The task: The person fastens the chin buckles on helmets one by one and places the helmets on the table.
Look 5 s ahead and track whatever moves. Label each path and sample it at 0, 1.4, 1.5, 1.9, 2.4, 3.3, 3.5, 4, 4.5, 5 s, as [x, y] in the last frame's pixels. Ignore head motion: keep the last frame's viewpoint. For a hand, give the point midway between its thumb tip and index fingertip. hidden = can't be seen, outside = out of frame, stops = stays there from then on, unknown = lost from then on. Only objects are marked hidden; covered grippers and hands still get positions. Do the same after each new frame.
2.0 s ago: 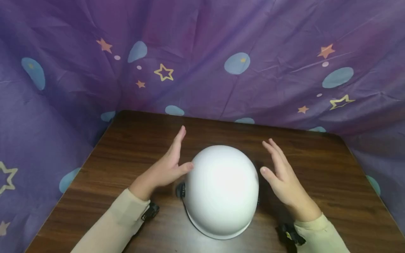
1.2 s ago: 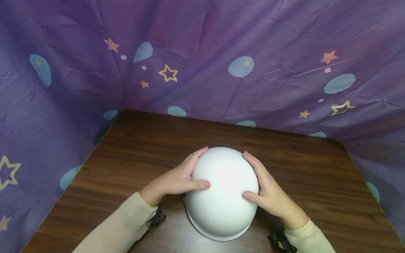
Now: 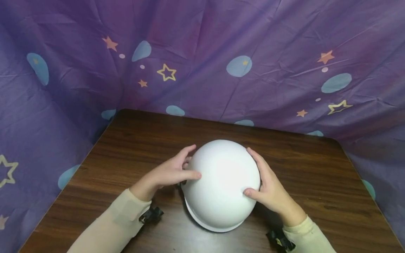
white helmet with chin strap: [221, 185] [228, 174] [228, 174] [229, 175] [230, 170] [230, 168] [232, 169] [238, 171] stops
left hand: [204, 157] [218, 164] [219, 165] [222, 167] [215, 159] [217, 162] [220, 164] [229, 172] [210, 157] [209, 162]
right hand: [248, 168] [253, 166] [253, 167] [249, 171] [254, 168] [258, 169] [258, 169] [256, 173] stops

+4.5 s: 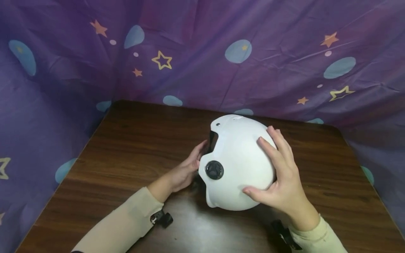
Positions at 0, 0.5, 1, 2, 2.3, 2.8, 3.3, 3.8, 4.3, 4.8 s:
right hand: [256, 163] [256, 163] [256, 162] [254, 162] [254, 160] [260, 153] [258, 160] [254, 166] [258, 164] [257, 156]

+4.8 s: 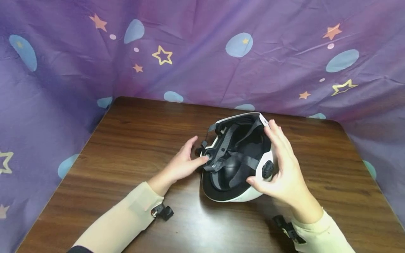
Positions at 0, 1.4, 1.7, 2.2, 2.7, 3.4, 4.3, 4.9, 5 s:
white helmet with chin strap: [238, 157] [230, 151] [230, 151] [230, 151] [231, 151] [229, 154] [233, 153] stops
left hand: [207, 145] [200, 134] [199, 133] [199, 134] [200, 136] [201, 139] [198, 139] [184, 126] [182, 124]
right hand: [261, 152] [267, 145] [267, 145] [267, 145] [266, 144] [231, 157] [205, 181] [220, 168] [225, 163]

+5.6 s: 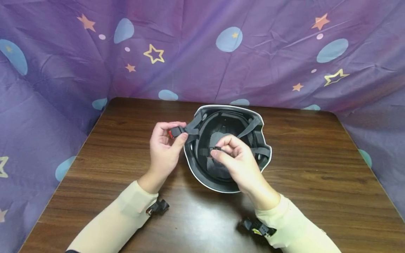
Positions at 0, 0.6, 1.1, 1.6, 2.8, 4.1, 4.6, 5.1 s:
white helmet with chin strap: [227, 148] [229, 147] [228, 147] [226, 147] [225, 144] [222, 144] [222, 142] [221, 140]
left hand: [189, 130] [210, 139] [213, 144] [211, 150] [212, 147] [199, 132] [191, 125] [189, 124]
right hand: [220, 151] [225, 145] [223, 146] [222, 145] [224, 142] [236, 129] stops

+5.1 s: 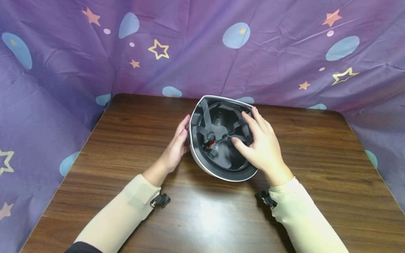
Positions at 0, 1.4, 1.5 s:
white helmet with chin strap: [226, 138] [217, 138] [218, 138]
left hand: [193, 122] [199, 129] [201, 130]
right hand: [242, 126] [235, 136] [236, 137]

